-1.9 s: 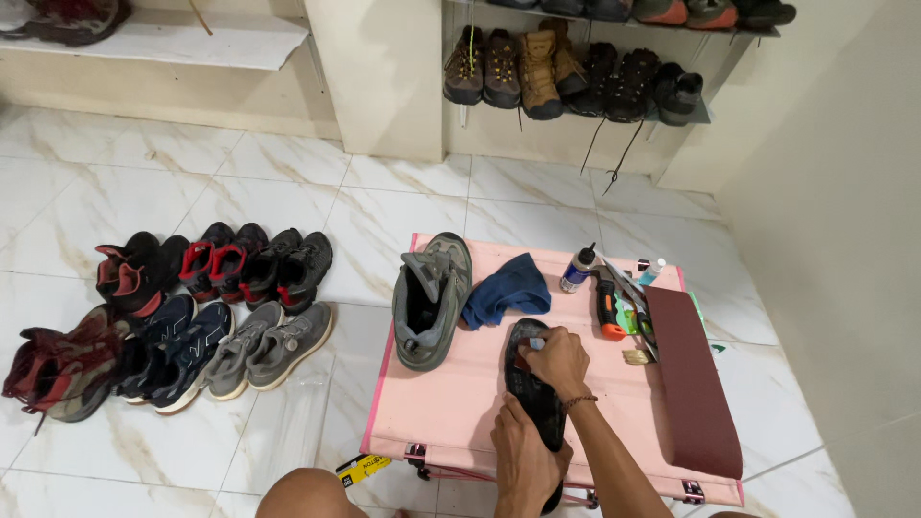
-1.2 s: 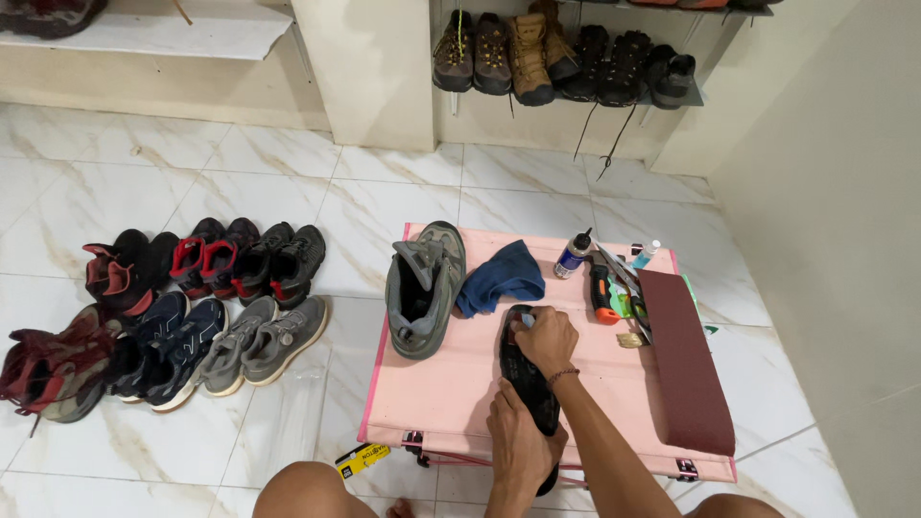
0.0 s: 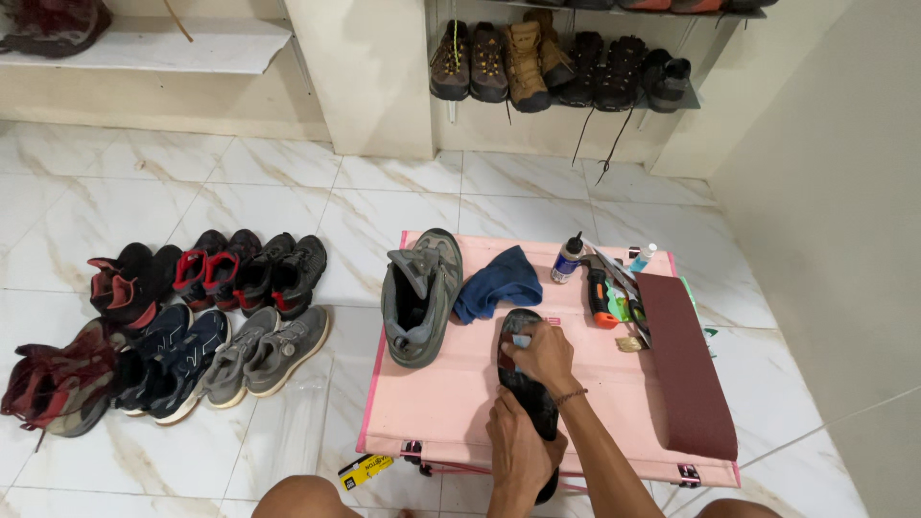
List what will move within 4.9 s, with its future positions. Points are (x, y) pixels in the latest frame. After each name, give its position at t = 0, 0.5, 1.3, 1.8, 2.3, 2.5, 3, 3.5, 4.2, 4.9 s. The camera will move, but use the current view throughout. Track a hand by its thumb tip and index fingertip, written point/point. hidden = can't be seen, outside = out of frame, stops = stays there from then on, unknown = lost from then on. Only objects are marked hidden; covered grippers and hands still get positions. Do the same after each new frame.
black rubber shoe sole: (532, 401) (533, 399) (526, 398) (523, 399) (519, 399) (518, 398) (514, 399) (497, 376) (501, 389) (508, 403)
small folded piece of sandpaper: (518, 342) (523, 326) (515, 336) (511, 343) (513, 331) (508, 342) (512, 326) (588, 329) (536, 354) (539, 360)
left hand: (556, 435)/(500, 385) (561, 431)/(502, 383) (553, 430)/(497, 383) (548, 424)/(492, 381) (541, 434)/(492, 383) (544, 425)/(491, 381) (542, 419)/(483, 379) (539, 402)/(461, 349) (506, 372)/(490, 357) (510, 377)/(501, 364)
right hand: (506, 346)/(519, 351) (511, 328)/(521, 324) (502, 336)/(514, 336) (496, 343)/(510, 343) (504, 329)/(514, 331) (495, 341)/(513, 351) (498, 325)/(509, 326) (571, 322)/(582, 320) (523, 354)/(532, 354) (525, 357)/(537, 360)

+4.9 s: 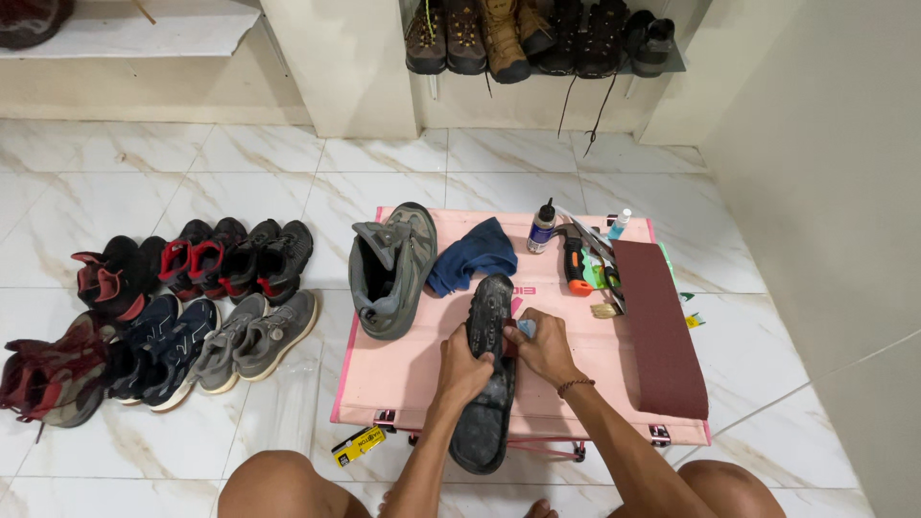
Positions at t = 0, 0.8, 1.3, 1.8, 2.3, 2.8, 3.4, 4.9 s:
black rubber shoe sole: (489, 374) (494, 376) (489, 372) (483, 373) (484, 373) (481, 375) (477, 367) (501, 353)
small folded piece of sandpaper: (521, 331) (525, 330) (518, 338) (511, 329) (522, 332) (546, 296) (556, 286) (574, 286)
left hand: (490, 349)/(482, 337) (491, 355)/(484, 337) (488, 357)/(466, 323) (497, 377)/(481, 341) (474, 375)/(482, 338) (467, 364)/(484, 328) (460, 415)/(475, 385) (487, 352)/(483, 332)
right hand: (507, 329)/(520, 331) (512, 328)/(524, 330) (504, 339)/(516, 340) (505, 329)/(511, 327) (515, 339)/(524, 334) (533, 296)/(546, 296) (541, 278)/(557, 287) (563, 281)/(576, 286)

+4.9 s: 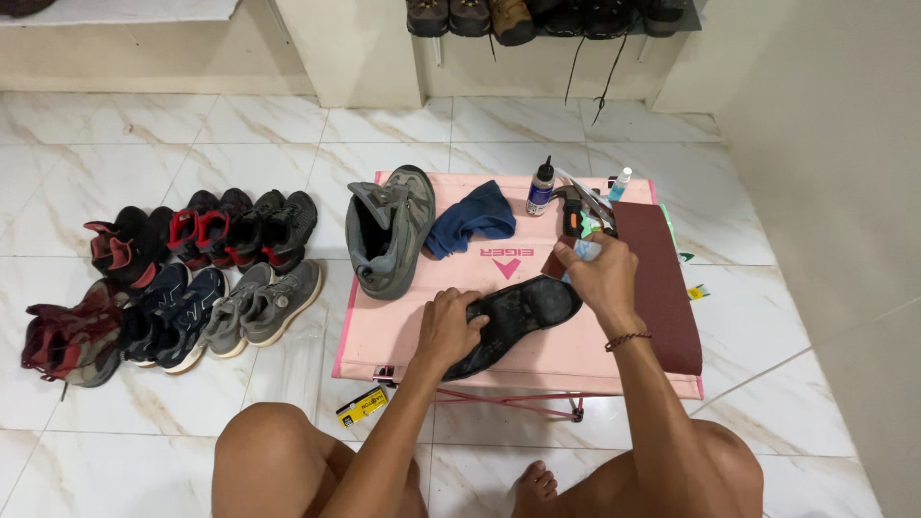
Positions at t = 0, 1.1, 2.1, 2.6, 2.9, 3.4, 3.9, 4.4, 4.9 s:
small folded piece of sandpaper: (573, 255) (506, 303) hidden hidden hidden hidden hidden hidden (503, 305)
left hand: (486, 320)/(482, 301) (482, 332)/(478, 335) (483, 332)/(479, 333) (480, 335)/(475, 339) (481, 333)/(475, 340) (482, 332)/(476, 338) (478, 334)/(475, 342) (482, 332)/(477, 333) (485, 333)/(479, 331)
right hand: (562, 249)/(576, 254) (508, 302)/(513, 303) (505, 296)/(510, 297) (503, 290)/(508, 290) (504, 289)/(509, 291) (508, 273)/(512, 271) (502, 300)/(506, 303) (505, 282)/(511, 283) (499, 305)/(508, 304)

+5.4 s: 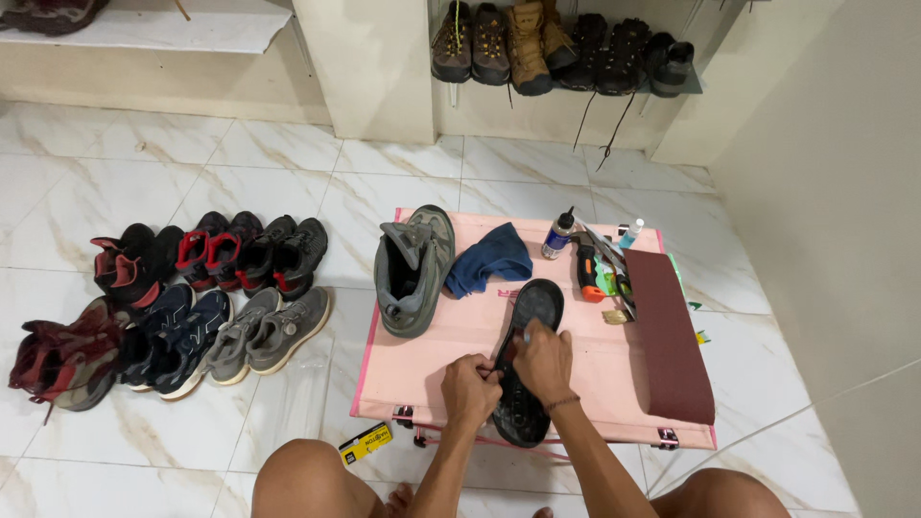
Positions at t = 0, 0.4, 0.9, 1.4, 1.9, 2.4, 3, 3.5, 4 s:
small folded piece of sandpaper: (521, 340) (524, 345) (537, 334) (543, 340) (521, 345) (528, 335) (521, 343) stops
left hand: (499, 377)/(495, 371) (500, 373)/(495, 369) (501, 375)/(496, 372) (503, 373)/(497, 370) (500, 375)/(494, 370) (497, 377)/(495, 366) (489, 397)/(508, 391) stops

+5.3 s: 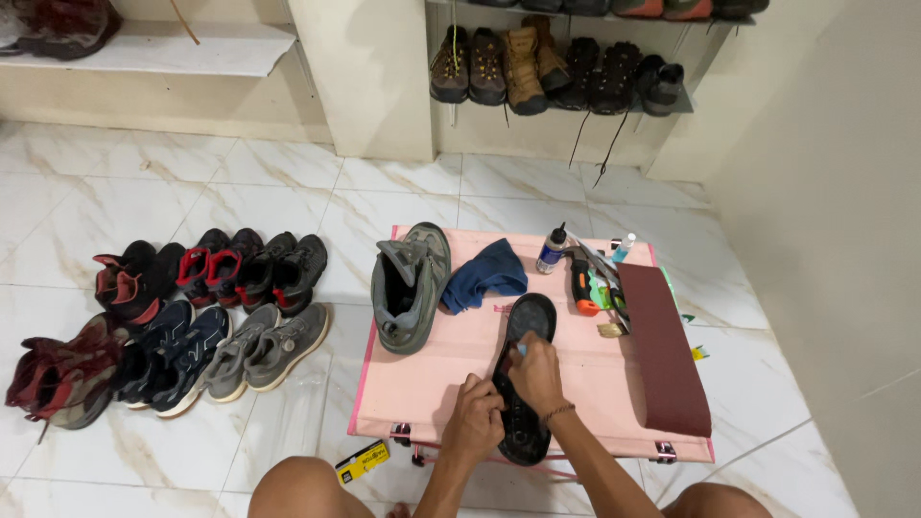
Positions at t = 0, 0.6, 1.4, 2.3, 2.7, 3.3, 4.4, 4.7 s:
small folded piece of sandpaper: (518, 350) (518, 326) hidden (511, 354) (512, 345) (531, 359) (604, 324) (604, 327)
left hand: (487, 411)/(498, 416) (488, 407)/(505, 412) (489, 409)/(502, 415) (488, 410)/(495, 421) (487, 410)/(500, 416) (491, 407)/(505, 408) (524, 382)/(515, 372) (535, 378)/(521, 348)
right hand: (518, 350)/(521, 352) (519, 331)/(524, 329) (515, 332)/(522, 331) (513, 355)/(520, 358) (513, 348)/(517, 347) (524, 360)/(535, 352) (596, 317)/(605, 317) (596, 321)/(604, 320)

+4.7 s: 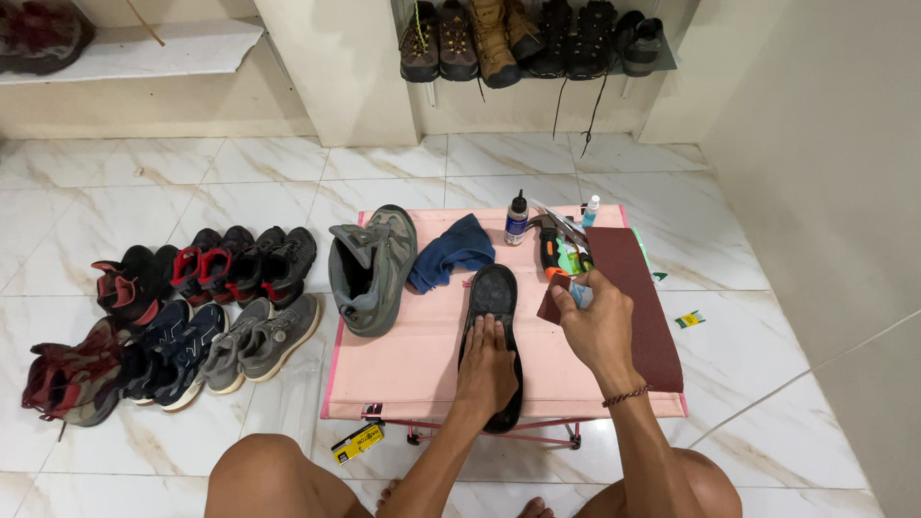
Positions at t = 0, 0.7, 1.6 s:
small folded piece of sandpaper: (568, 298) (564, 298) (550, 288)
left hand: (511, 354)/(497, 325) (500, 388)/(494, 405) (484, 439)/(498, 438)
right hand: (560, 292)/(568, 291) (553, 288)/(567, 295) (552, 290)/(543, 258)

